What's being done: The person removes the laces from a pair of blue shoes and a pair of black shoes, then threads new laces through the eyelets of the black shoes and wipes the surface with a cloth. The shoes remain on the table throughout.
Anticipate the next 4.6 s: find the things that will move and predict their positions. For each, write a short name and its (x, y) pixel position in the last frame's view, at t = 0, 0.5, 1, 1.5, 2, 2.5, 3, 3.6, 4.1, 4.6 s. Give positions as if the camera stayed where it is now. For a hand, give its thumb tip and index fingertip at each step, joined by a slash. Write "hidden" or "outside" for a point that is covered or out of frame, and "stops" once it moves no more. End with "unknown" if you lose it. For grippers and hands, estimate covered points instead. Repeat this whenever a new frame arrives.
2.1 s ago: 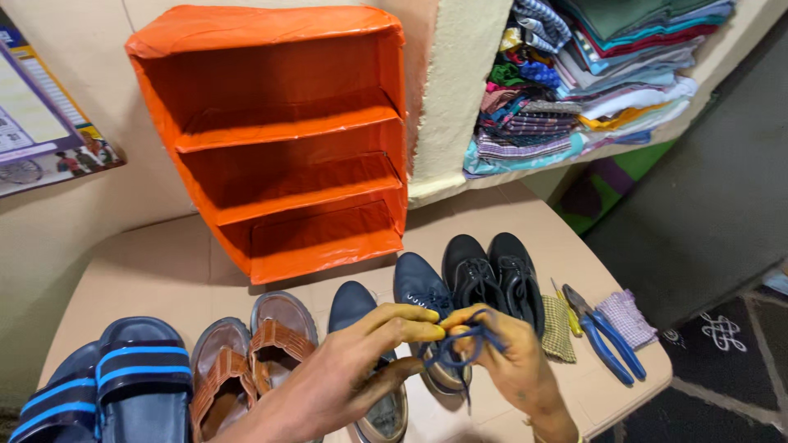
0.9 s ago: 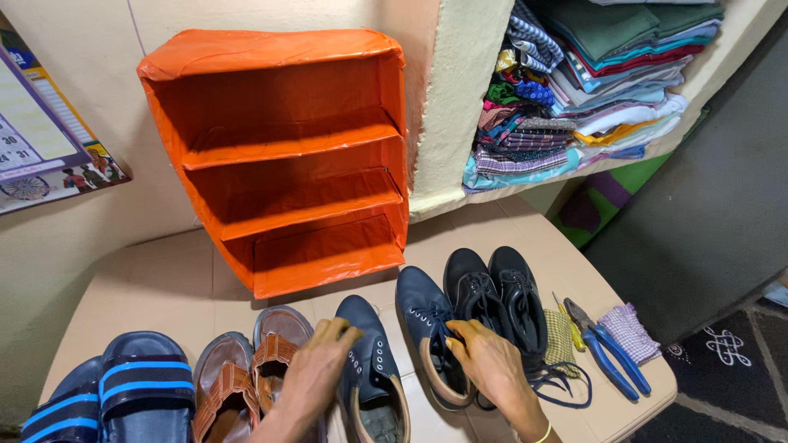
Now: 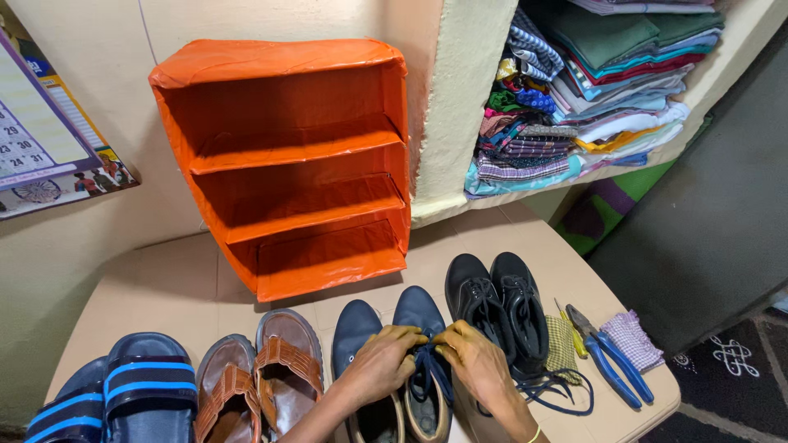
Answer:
navy shoelace: (427, 357) (433, 346) (422, 346) (421, 346) (404, 350) (426, 341) (411, 342) (414, 344) (449, 337) (469, 335)
left hand: (408, 360)/(421, 336) (410, 357)/(421, 335) (421, 362)/(422, 345) (416, 367)/(417, 355) (369, 382)/(373, 375) (404, 360)/(413, 316) (404, 359)/(403, 322) (406, 360)/(407, 330) (409, 362)/(413, 335) (408, 362)/(420, 337)
right hand: (439, 347)/(438, 336) (570, 276)/(573, 271) (438, 348)/(437, 335) (452, 345)/(437, 333) (440, 354)/(431, 343) (450, 360)/(450, 332) (444, 364)/(427, 344) (442, 367)/(424, 342) (514, 351)/(494, 332) (617, 319)/(665, 294)

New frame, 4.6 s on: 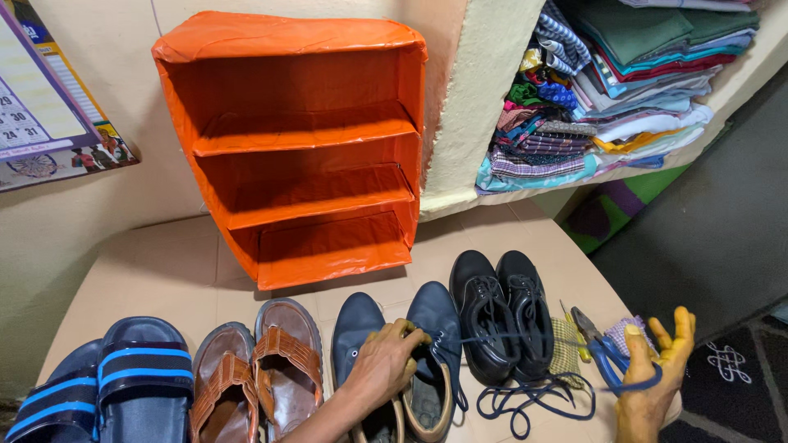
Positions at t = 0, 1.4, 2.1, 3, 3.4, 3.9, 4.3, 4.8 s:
navy shoelace: (474, 341) (407, 346) (414, 348) (424, 343) (409, 347) (400, 349) (414, 345) (487, 341)
blue shoe with tan collar: (433, 361) (419, 366) (418, 372) (425, 368) (420, 368) (417, 369) (419, 367) (432, 372)
left hand: (409, 364)/(421, 339) (392, 337)/(400, 336) (382, 335)/(399, 321) (393, 366)/(402, 327) (400, 369)/(400, 329) (400, 367)/(397, 329) (400, 365)/(398, 327) (400, 375)/(408, 335)
right hand: (626, 330)/(677, 307) (425, 358)/(424, 344) (437, 351)/(431, 324) (462, 350)/(453, 324) (443, 361)/(419, 334) (438, 365)/(416, 334) (442, 365)/(432, 349) (608, 311)/(620, 292)

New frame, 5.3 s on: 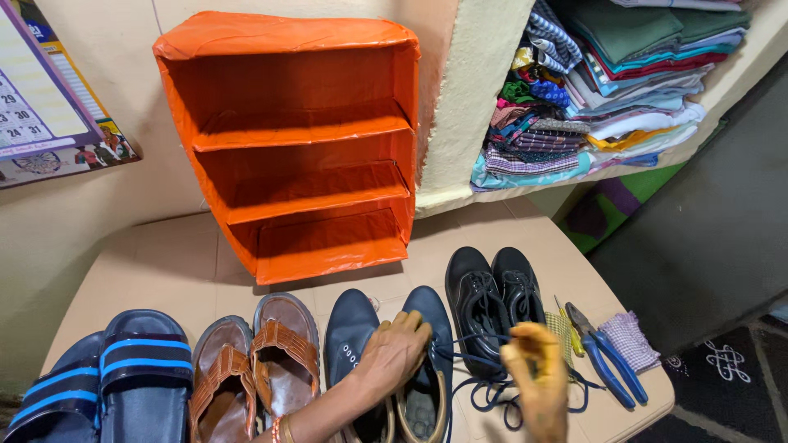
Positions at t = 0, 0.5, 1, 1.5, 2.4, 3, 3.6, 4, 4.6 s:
navy shoelace: (474, 347) (450, 346) (407, 330) (438, 352) (432, 339) (435, 326) (429, 330) (464, 323) (419, 337)
left hand: (419, 347)/(420, 336) (389, 332)/(392, 315) (369, 336)/(384, 337) (418, 353)/(424, 334) (433, 317)/(426, 330) (431, 303)/(441, 307) (397, 330)/(424, 313) (398, 339)/(417, 328) (396, 339)/(409, 320)
right hand: (506, 352)/(521, 330) (455, 363)/(461, 330) (440, 358)/(432, 334) (457, 340)/(446, 336) (429, 362)/(443, 335) (448, 373)/(447, 338) (460, 315)/(455, 316) (534, 285)/(528, 290) (432, 338)/(433, 327)

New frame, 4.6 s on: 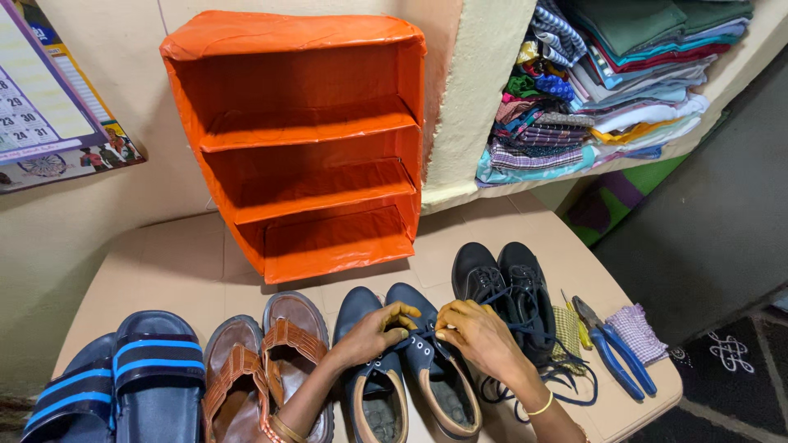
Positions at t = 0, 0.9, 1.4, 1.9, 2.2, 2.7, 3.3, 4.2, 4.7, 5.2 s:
navy shoelace: (427, 333) (418, 327) (266, 311) (281, 418) (281, 439) (240, 437) outside (586, 369) (541, 392) (541, 392)
blue shoe with tan collar: (374, 373) (374, 373) (374, 373) (374, 373) (374, 373) (374, 373) (374, 373) (374, 373) (374, 373) (387, 349)
black shoe: (483, 289) (483, 289) (483, 289) (483, 289) (483, 289) (483, 289) (483, 289) (483, 289) (483, 289) (496, 303)
left hand: (404, 336)/(417, 317) (398, 315)/(399, 304) (121, 304)/(97, 285) (34, 417)/(19, 406) (201, 406)/(212, 384) (298, 419)/(299, 410) (381, 407)/(376, 388) (508, 386)/(527, 362) (413, 395)/(441, 368) (406, 400)/(419, 387)
right hand: (440, 334)/(442, 324) (443, 363)/(432, 316) (455, 354)/(449, 302) (456, 354)/(441, 308) (425, 350)/(415, 316) (391, 384)/(385, 358) outside (652, 351)/(623, 337) (547, 342)/(546, 333) (512, 301)/(517, 282)

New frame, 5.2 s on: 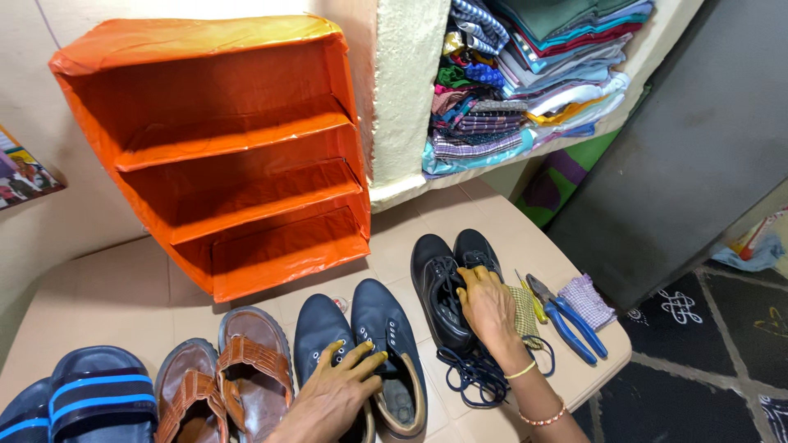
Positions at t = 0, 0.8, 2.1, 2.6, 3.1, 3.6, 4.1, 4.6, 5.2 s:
blue shoe with tan collar: (327, 354) (343, 336) (389, 292) stops
blue shoe with tan collar: (388, 352) (402, 339) (417, 292) stops
black shoe: (443, 293) (542, 299) (388, 374) (331, 388) (338, 393) (335, 394) (335, 392) (326, 396) (328, 385)
black shoelace: (443, 273) (565, 281) (400, 366) (326, 363) (328, 353) (333, 356) (332, 366) (308, 370) (324, 354)
left hand: (362, 401)/(374, 387) (382, 369)/(380, 368) (336, 303)/(350, 291) (300, 368)/(305, 341) (319, 375)/(319, 359) (329, 385)/(316, 363) (319, 396)/(316, 387) (232, 375)/(178, 354) (301, 393)/(292, 355)
right hand: (460, 288)/(463, 269) (586, 304)/(586, 281) (436, 380)/(425, 352) (342, 382)/(340, 351) (332, 346)/(336, 345) (392, 282)/(385, 271) (344, 337)/(348, 344) (335, 395)/(317, 349) (359, 342)/(346, 311)

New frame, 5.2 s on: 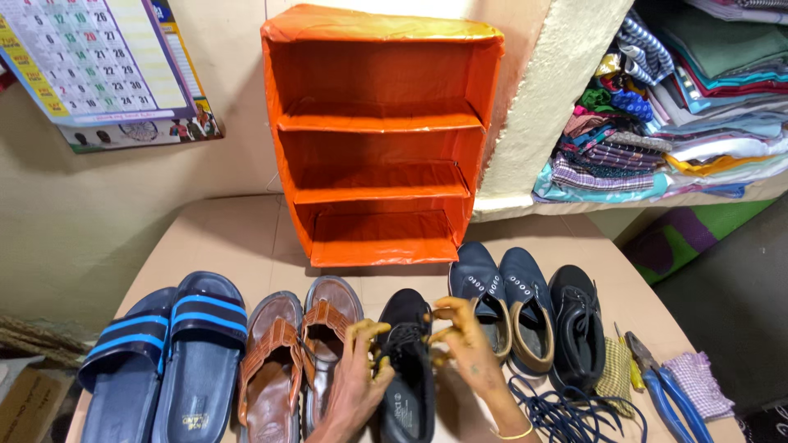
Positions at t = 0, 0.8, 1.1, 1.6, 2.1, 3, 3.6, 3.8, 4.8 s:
black shoe: (405, 367) (400, 365) (402, 367) (409, 370) (413, 372) (414, 376) (412, 373) (409, 374) (425, 382)
black shoelace: (406, 337) (398, 342) (400, 346) (432, 340) (427, 354) (407, 365) (408, 354) (404, 354) (437, 355)
left hand: (380, 365)/(381, 327) (393, 356)/(389, 332) (395, 359)/(394, 334) (395, 370)/(406, 340) (409, 373)/(403, 362) (377, 367)/(387, 374) (413, 378)/(404, 330) (387, 367)/(389, 334) (417, 402)/(417, 348)
right hand: (444, 336)/(438, 304) (410, 351)/(413, 341) (415, 354)/(413, 351) (490, 306)/(477, 316) (517, 308)/(525, 281) (426, 382)/(409, 327) (424, 365)/(418, 328) (428, 364)/(420, 337) (453, 352)/(446, 338)

